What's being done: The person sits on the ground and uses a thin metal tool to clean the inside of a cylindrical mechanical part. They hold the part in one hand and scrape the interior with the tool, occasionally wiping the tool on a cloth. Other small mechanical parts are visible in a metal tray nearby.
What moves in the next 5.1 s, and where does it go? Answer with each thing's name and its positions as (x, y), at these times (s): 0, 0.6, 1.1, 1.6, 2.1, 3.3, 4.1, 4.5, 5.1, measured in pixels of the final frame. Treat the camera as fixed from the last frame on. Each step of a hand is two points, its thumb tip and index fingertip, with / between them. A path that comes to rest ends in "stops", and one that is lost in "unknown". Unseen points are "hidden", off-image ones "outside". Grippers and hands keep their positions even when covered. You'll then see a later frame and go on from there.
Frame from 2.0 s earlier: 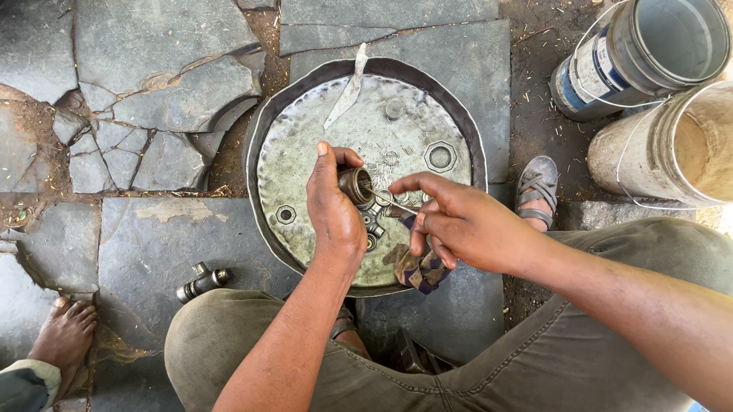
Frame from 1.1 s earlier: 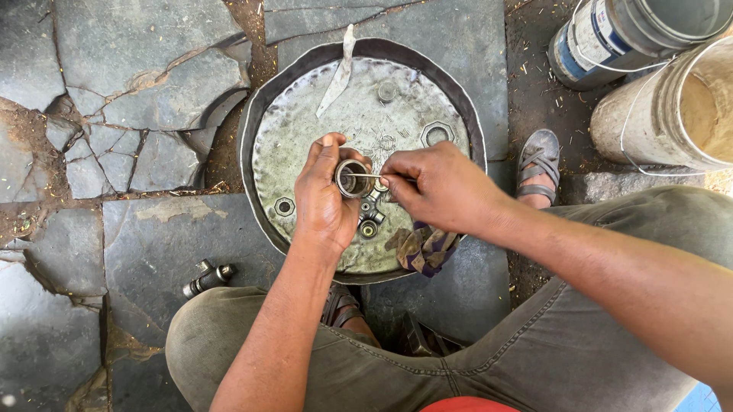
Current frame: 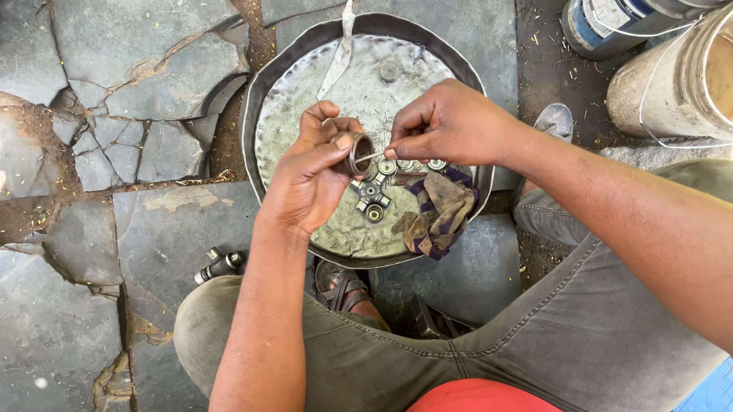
brownish steel bearing cup: (359, 153) (379, 185) (362, 152) (359, 149) (360, 158) (340, 148) (357, 148) (365, 148) (431, 190)
long metal needle tool: (371, 157) hidden hidden (377, 138) (380, 150) (399, 125) (397, 117) (363, 127) (408, 190)
left hand: (347, 136)/(333, 110) (385, 136)/(392, 132) (351, 114)/(360, 105) (338, 119)/(345, 102) (347, 122)/(358, 101) (367, 131)/(347, 113) (284, 110)/(350, 93) (283, 121)/(340, 98) (246, 180)/(241, 185)
right hand: (391, 156)/(400, 153) (435, 180)/(434, 176) (407, 180)/(404, 160) (399, 146)/(409, 143) (409, 143)/(431, 136) (417, 131)/(429, 145) (399, 168)/(382, 122) (376, 178)/(354, 115) (448, 201)/(439, 181)

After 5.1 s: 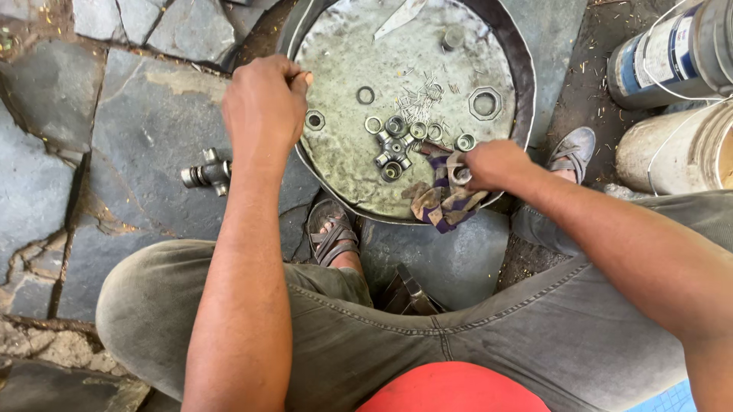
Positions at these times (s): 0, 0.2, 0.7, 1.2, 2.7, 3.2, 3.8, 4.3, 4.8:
brownish steel bearing cup: (460, 174) (446, 190) (406, 175) (453, 159) (443, 111) stops
long metal needle tool: (442, 164) (438, 180) (450, 143) (446, 146) hidden hidden (542, 204) (508, 209) (475, 214)
purple and tan rag: (447, 199) (447, 199) (447, 199) (447, 199) (567, 226) (598, 168) (504, 216) hidden hidden
black greasy bearing cup: (192, 177) (192, 177) (192, 177) (192, 177) hidden hidden (153, 169) (183, 165) (203, 163)
universal joint cross: (216, 172) (216, 172) (216, 172) (216, 172) (216, 172) (216, 172) (216, 172) (207, 161) (218, 149)
left hand: (306, 75)/(297, 78) (294, 74)/(271, 80) (296, 54)/(280, 49) (339, 44)/(324, 45) (548, 244)/(534, 224) (496, 217)/(501, 196) (165, 177)/(154, 171) (184, 167)/(182, 149) (217, 173)/(199, 162)
right hand: (471, 191)/(468, 169) (451, 205)/(451, 183) (456, 167)/(456, 144) (457, 166)/(455, 147) (644, 215)/(642, 191) (700, 178)/(705, 168) (538, 217)/(535, 196) (444, 253)/(440, 241) (470, 226)/(470, 208)

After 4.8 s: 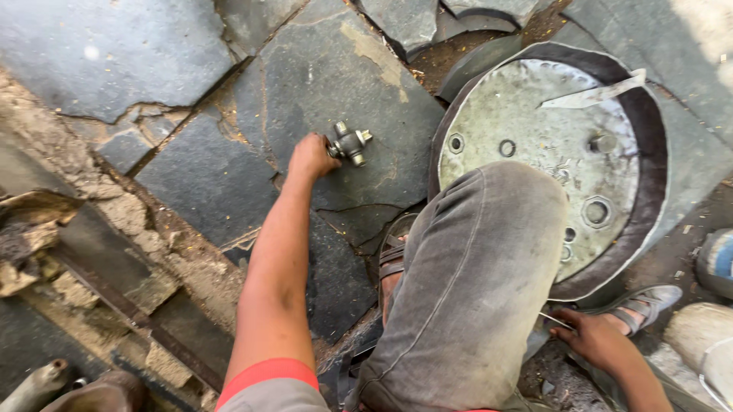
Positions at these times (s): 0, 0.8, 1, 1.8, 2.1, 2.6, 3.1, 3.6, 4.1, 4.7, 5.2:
long metal needle tool: (557, 320) (563, 307) (592, 312) outside outside outside outside outside outside stops
black greasy bearing cup: (333, 149) (328, 178) (320, 175) (579, 244) (699, 278) (627, 306) (627, 343) (611, 295) (619, 299) stops
left hand: (337, 163)/(327, 146) (348, 187)/(335, 163) (342, 191)/(320, 164) (687, 245)/(673, 241) outside (728, 302)/(725, 312) (727, 326)/outside (666, 269)/(693, 299) (679, 283)/(693, 307) stops
right hand: (548, 329)/(550, 311) (556, 310)/(554, 295) (584, 282)/(582, 270) outside outside outside outside outside outside/(726, 380) outside (731, 389)/outside

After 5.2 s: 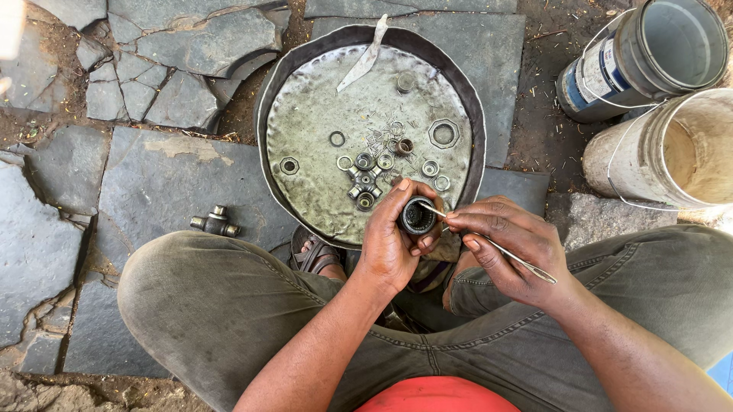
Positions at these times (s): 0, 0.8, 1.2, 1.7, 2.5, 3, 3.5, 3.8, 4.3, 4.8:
long metal needle tool: (489, 243) (493, 230) (497, 231) (492, 239) (483, 248) (488, 246) (490, 248) (483, 250) (496, 227) (500, 226)
right hand: (464, 241)/(452, 220) (466, 234)/(450, 215) (471, 238)/(454, 216) (459, 245)/(447, 223) (449, 246)/(440, 219) (450, 247)/(442, 220) (452, 245)/(445, 225) (451, 248)/(443, 227) (470, 228)/(460, 210) (472, 222)/(461, 207)

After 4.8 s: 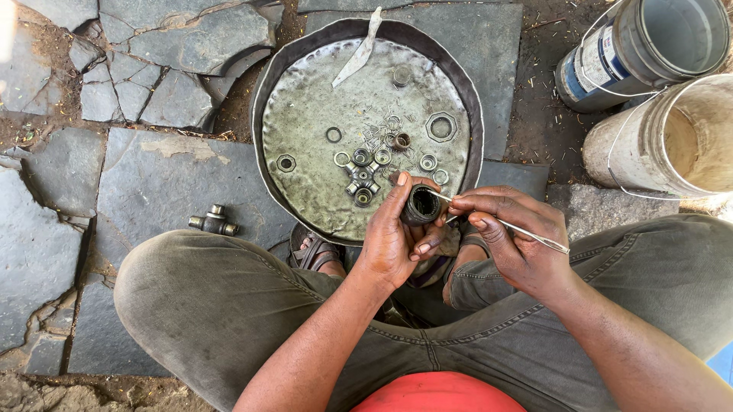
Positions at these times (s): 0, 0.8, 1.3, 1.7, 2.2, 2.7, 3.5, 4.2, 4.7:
long metal needle tool: (498, 221) (499, 235) (490, 238) (491, 239) (486, 243) (491, 247) (492, 242) stops
right hand: (469, 217)/(459, 203) (460, 230)/(455, 216) (453, 237)/(447, 218) (450, 237)/(445, 219) (446, 239)/(442, 217) (452, 247)/(447, 228) (457, 241)/(453, 218) (455, 240)/(451, 217) (450, 239)/(448, 215)

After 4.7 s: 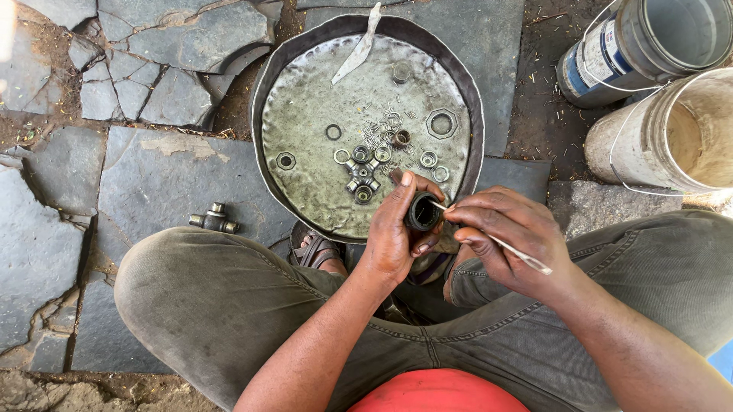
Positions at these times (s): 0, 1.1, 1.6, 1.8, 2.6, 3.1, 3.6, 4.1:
long metal needle tool: (491, 237) (490, 233) (515, 226) (515, 220) (504, 220) (502, 221) (501, 228) (499, 222)
black greasy bearing cup: (424, 212) (426, 212) (417, 206) (419, 194) (424, 197) (424, 199) (425, 199) (431, 204)
left hand: (401, 173)/(435, 199) (405, 173)/(439, 200) (396, 172)/(426, 188) (403, 178)/(422, 175) (408, 173)/(435, 187) (409, 173)/(435, 188) (408, 173)/(436, 190) (421, 178)/(436, 194)
right hand: (450, 236)/(449, 213) (453, 233)/(448, 214) (476, 224)/(468, 213) (483, 213)/(471, 203) (469, 218)/(465, 204) (466, 222)/(462, 204) (464, 230)/(457, 208) (459, 222)/(455, 205)

